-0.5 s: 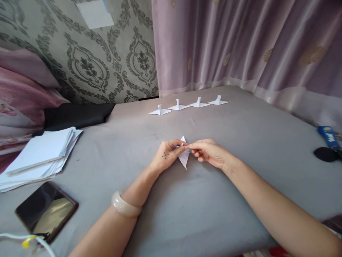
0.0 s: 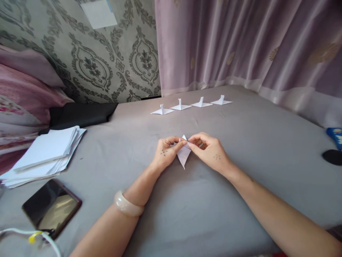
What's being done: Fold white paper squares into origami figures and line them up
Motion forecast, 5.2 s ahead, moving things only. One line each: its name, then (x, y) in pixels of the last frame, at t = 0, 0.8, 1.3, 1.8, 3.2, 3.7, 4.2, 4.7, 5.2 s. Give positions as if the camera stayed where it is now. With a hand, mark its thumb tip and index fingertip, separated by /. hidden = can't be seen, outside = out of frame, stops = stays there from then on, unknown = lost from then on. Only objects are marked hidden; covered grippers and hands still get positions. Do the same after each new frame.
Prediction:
white origami figure: (184, 153) (186, 147) (184, 140) (180, 146) (182, 155) (182, 157) stops
left hand: (187, 142)/(187, 144) (180, 146)/(178, 147) (178, 148)/(180, 145) (175, 145)/(174, 135) (184, 147)/(185, 147) (186, 147)/(187, 148) (186, 147)/(187, 148) (186, 149)/(189, 147) (188, 150)/(190, 148)
right hand: (190, 144)/(190, 142) (197, 141)/(192, 140) (188, 149)/(187, 147) (187, 145)/(186, 147) (185, 144)/(186, 148) (185, 144)/(187, 148) (185, 145)/(188, 149) (186, 147)/(190, 149) (188, 150)/(192, 151)

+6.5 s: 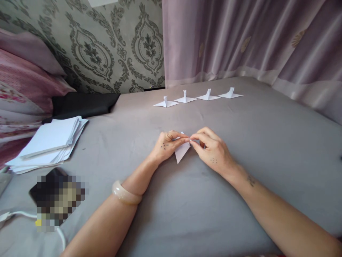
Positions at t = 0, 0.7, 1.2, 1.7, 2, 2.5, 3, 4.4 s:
white origami figure: (182, 149) (182, 150) (182, 150) (185, 151) (185, 151) (181, 141) (180, 138) (175, 135)
left hand: (190, 139)/(189, 139) (190, 141)/(190, 140) (191, 141)/(190, 140) (191, 139)/(191, 140) (190, 139)/(190, 141) (171, 124)/(174, 128) (169, 135)/(169, 135) (169, 136)/(172, 136)
right hand: (194, 142)/(190, 141) (193, 141)/(190, 143) (193, 141)/(191, 142) (194, 139)/(191, 136) (194, 138)/(191, 141) (193, 143)/(189, 142) (193, 142)/(188, 142) (177, 139)/(179, 141)

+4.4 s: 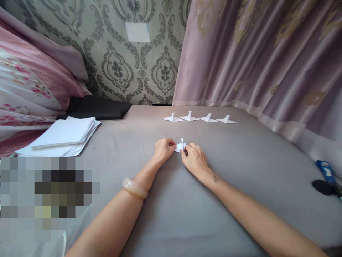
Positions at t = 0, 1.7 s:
white origami figure: (181, 147) (153, 118)
left hand: (175, 147)/(177, 147) (146, 126)/(147, 127)
right hand: (183, 150)/(183, 153) (150, 124)/(153, 121)

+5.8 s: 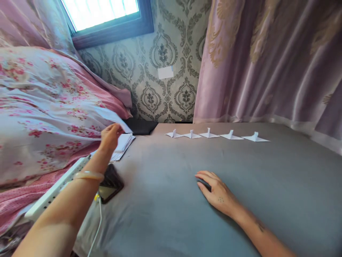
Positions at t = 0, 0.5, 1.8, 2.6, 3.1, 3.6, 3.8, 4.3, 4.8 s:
white paper square: (119, 123) (203, 168) (208, 172) (202, 172) stops
right hand: (199, 182)/(194, 177) (217, 169)/(211, 165) (218, 167)/(217, 170) (217, 181)/(214, 183) (218, 173)/(223, 186) stops

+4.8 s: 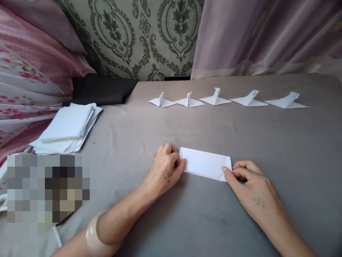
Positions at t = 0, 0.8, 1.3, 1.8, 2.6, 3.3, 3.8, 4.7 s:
left hand: (184, 160)/(178, 169) (183, 158)/(177, 166) (185, 162)/(193, 164) (188, 170)/(191, 164) (196, 170)/(187, 161) (170, 169)/(183, 161) (203, 176)/(203, 170) (200, 180)/(196, 162)
right hand: (224, 169)/(232, 185) (226, 170)/(234, 175) (222, 182)/(209, 175) (195, 192)/(194, 168) (196, 201)/(197, 174) (233, 206)/(225, 186) (208, 174)/(205, 173) unknown

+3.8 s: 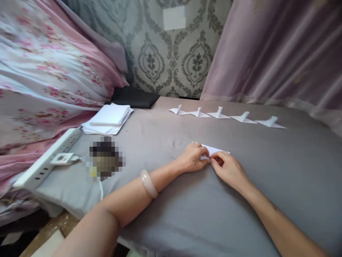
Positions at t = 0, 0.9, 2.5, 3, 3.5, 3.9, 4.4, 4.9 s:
left hand: (210, 160)/(209, 157) (207, 163)/(204, 152) (206, 140)/(216, 149) (201, 140)/(209, 144) (197, 143)/(197, 134) (203, 163)/(205, 154) (197, 146)/(193, 146) (193, 145)/(193, 139)

